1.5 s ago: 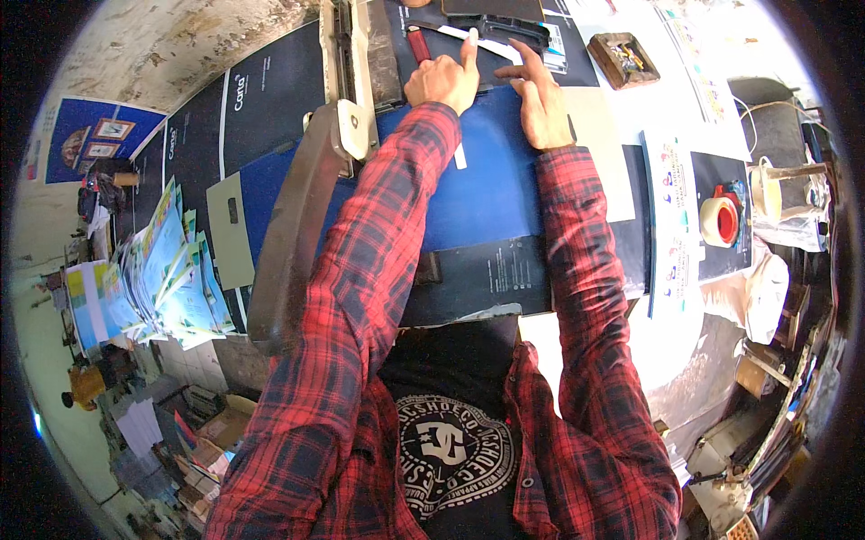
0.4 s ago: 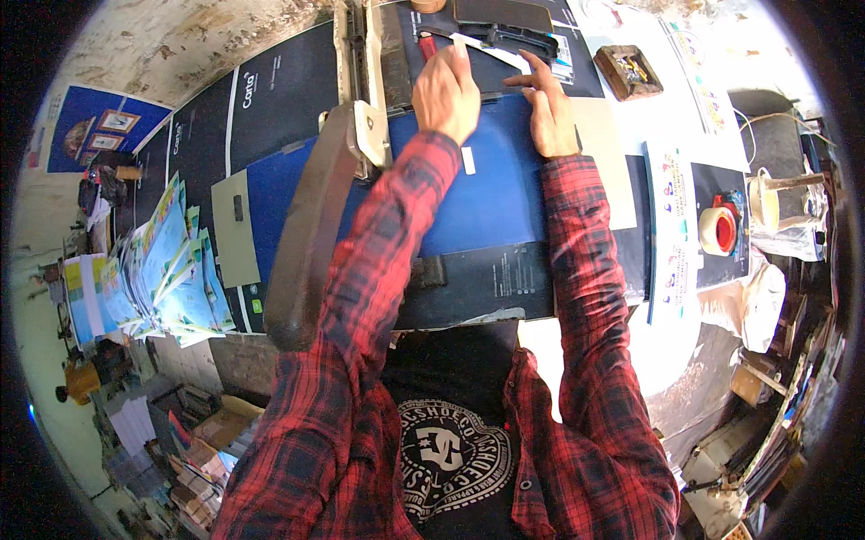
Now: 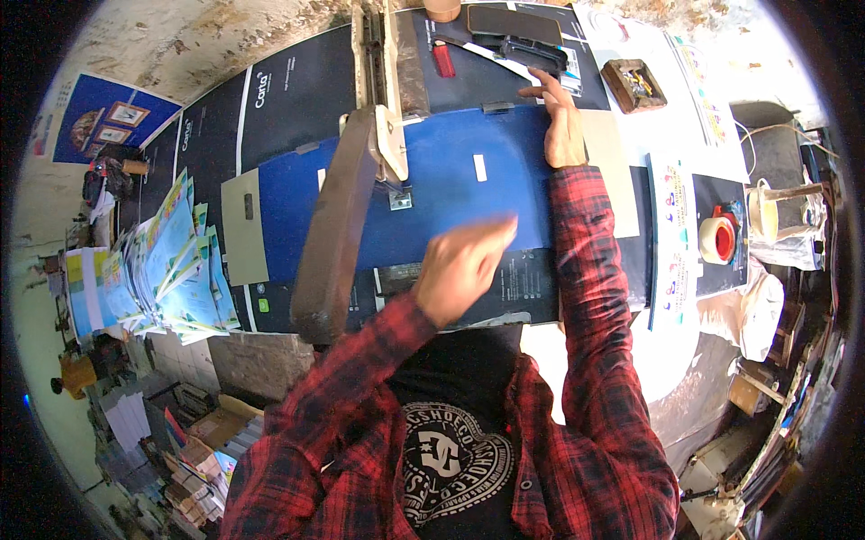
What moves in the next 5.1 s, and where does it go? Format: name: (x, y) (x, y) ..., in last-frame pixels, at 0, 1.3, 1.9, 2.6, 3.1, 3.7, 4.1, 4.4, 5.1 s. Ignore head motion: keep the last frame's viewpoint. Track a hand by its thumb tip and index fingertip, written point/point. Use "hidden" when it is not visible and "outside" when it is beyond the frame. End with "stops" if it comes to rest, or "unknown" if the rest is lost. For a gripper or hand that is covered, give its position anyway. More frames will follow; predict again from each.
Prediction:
light blue printed booklet: (673, 240) (673, 240) (673, 240) (673, 240) (673, 240) (667, 227) (666, 228) (679, 233) (505, 303)
left hand: (504, 247)/(513, 222) (274, 372)/(274, 362) (331, 272)/(329, 260) (353, 272)/(354, 270) (346, 271)/(350, 267) (340, 266)/(344, 265) (337, 272)/(345, 269) (486, 383)/(496, 372) (432, 313)/(443, 299)
right hand: (548, 99)/(534, 69) (504, 142)/(521, 115) (501, 140)/(513, 118) (499, 144)/(514, 121) (513, 175)/(531, 150) (650, 248)/(699, 240) (653, 243)/(694, 245) (697, 242)/(698, 255) (518, 251)/(541, 229)

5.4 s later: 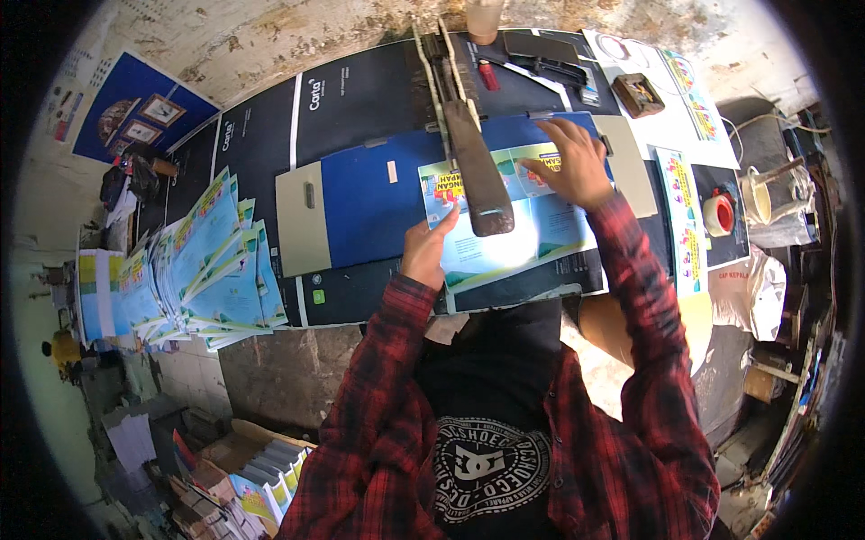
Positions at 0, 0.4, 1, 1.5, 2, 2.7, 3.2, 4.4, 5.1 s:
light blue printed booklet: (511, 216) (495, 189) (521, 186) (524, 186) (521, 186) (528, 181) (525, 182) (533, 184) (533, 178)
left hand: (458, 224)/(460, 211) (414, 196)/(420, 194) (413, 190)/(418, 192) (429, 189)/(433, 193) (421, 188)/(426, 192) (430, 190)/(422, 181) (475, 221)/(456, 188) (483, 217)/(461, 184) (482, 213)/(474, 179)
right hand: (527, 164)/(541, 126) (496, 197)/(522, 158) (509, 187)/(548, 153) (521, 189)/(558, 153) (501, 183)/(540, 146) (483, 179)/(510, 144) (533, 174)/(550, 141) (454, 220)/(475, 155) (586, 165)/(620, 142)

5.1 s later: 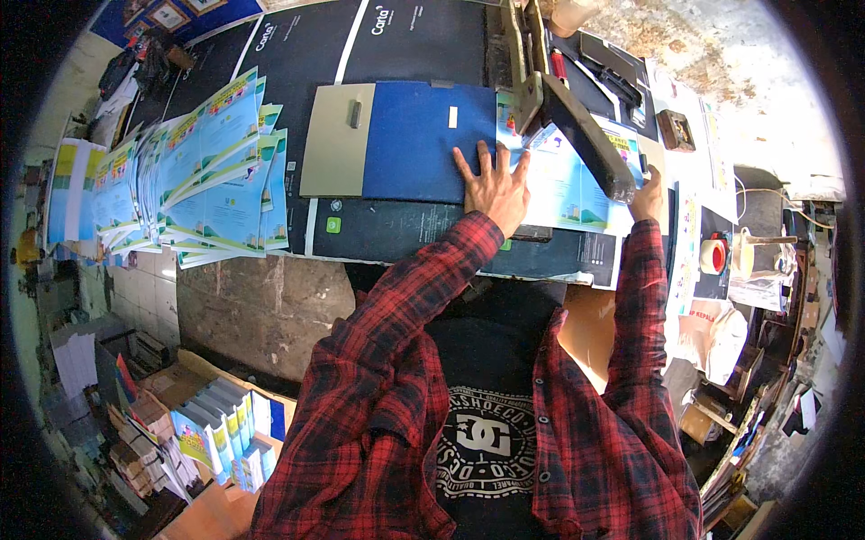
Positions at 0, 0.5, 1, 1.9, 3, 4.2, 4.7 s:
light blue printed booklet: (573, 169) (550, 165) (534, 167) (534, 165) (475, 156) (502, 159) (493, 154)
left hand: (522, 184)/(525, 151) (488, 176)/(489, 148) (482, 177)/(484, 148) (466, 155)/(446, 135) (396, 130)/(393, 139) (489, 185)/(466, 146) (485, 176)/(462, 138)
right hand: (616, 174)/(649, 165) (601, 168)/(620, 151) (541, 137)/(529, 82) (609, 114)/(612, 103) (523, 181)/(557, 150) (510, 191)/(559, 139) (614, 125)/(605, 122)

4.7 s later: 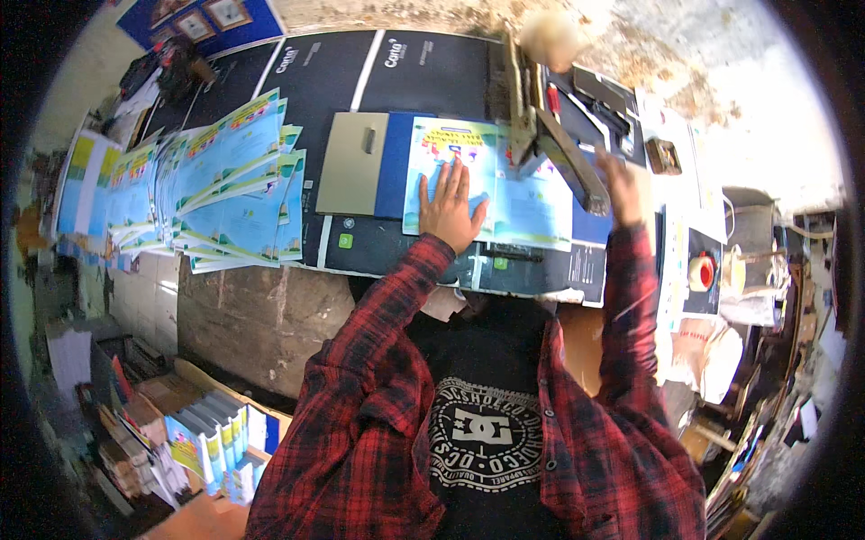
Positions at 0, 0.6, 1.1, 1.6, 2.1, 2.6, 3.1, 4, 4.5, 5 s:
light blue printed booklet: (492, 184) (469, 177) (463, 176) (461, 181) (462, 174) (320, 176) (238, 192) stops
left hand: (485, 204)/(464, 168) (458, 197)/(436, 164) (450, 195)/(427, 163) (447, 210)/(426, 175) (398, 171)/(369, 163) (242, 156)/(245, 159) (457, 368)/(445, 384) (383, 412)/(381, 414) (446, 393)/(454, 394) (449, 450)/(457, 446)
right hand: (601, 154)/(594, 152) (566, 181)/(566, 173) (605, 72)/(591, 66) (492, 208)/(535, 158) (570, 163)/(582, 146) (566, 249)/(571, 224) (506, 379)/(494, 366) (523, 422)/(515, 423) (533, 334)/(535, 329) (537, 326)/(529, 312)

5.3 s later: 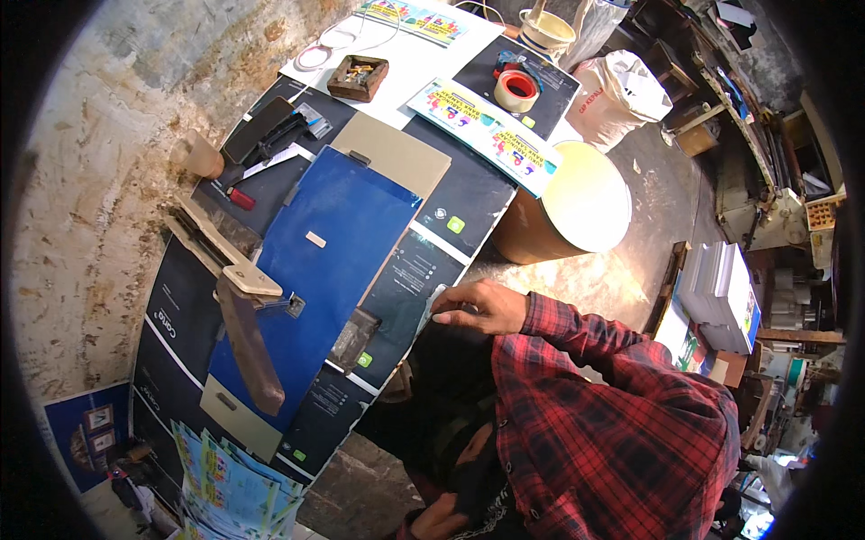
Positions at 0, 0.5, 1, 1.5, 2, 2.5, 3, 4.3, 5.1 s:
light blue printed booklet: (485, 134) (485, 134) (485, 134) (485, 134) (476, 137) (478, 137) (472, 140) (460, 197) (332, 282)
left hand: (467, 510)/(474, 489) (486, 481)/(490, 458) (477, 519)/(493, 495) (473, 509)/(490, 487) (455, 466)/(461, 447) (463, 441)/(467, 424) (471, 432)/(474, 414) (445, 409)/(347, 360) (291, 345)/(301, 326)
right hand: (443, 321)/(435, 312) (440, 325)/(432, 316) (471, 291)/(466, 285) (497, 147)/(496, 142) (516, 135)/(511, 137) (516, 123)/(517, 119) (476, 147)/(510, 115) (513, 171)/(516, 168) (303, 268)/(286, 238)

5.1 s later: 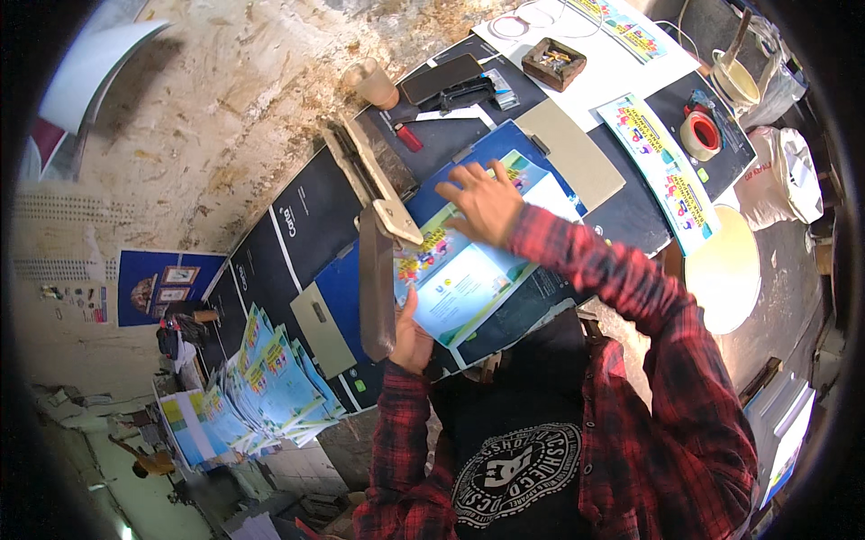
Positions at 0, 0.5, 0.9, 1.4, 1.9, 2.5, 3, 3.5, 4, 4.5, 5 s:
light blue printed booklet: (473, 250) (462, 245) (476, 227) (479, 224) (482, 225) (489, 223) (491, 222) (494, 219) (484, 228) (478, 219) (489, 217)
heavy-duty stapler with long lever: (385, 220) (385, 220) (385, 220) (385, 220) (385, 220) (385, 220) (385, 220) (385, 220) (388, 221) (407, 203) (406, 193)
left hand: (409, 290)/(426, 277) (371, 296)/(385, 292) (386, 280)/(398, 276) (393, 274)/(406, 272) (396, 272)/(410, 269) (400, 271)/(414, 268) (432, 284)/(405, 262) (455, 283)/(426, 257) (459, 274)/(429, 253) (458, 275)/(430, 252) (455, 275)/(437, 248)
right hand: (452, 226)/(446, 192) (453, 248)/(457, 209) (467, 231)/(478, 188) (466, 222)/(487, 175) (465, 218)/(484, 170) (465, 217)/(483, 169) (447, 234)/(454, 191) (524, 181)/(531, 145) (415, 295)/(370, 266) (430, 304)/(420, 247) (525, 173)/(554, 127)

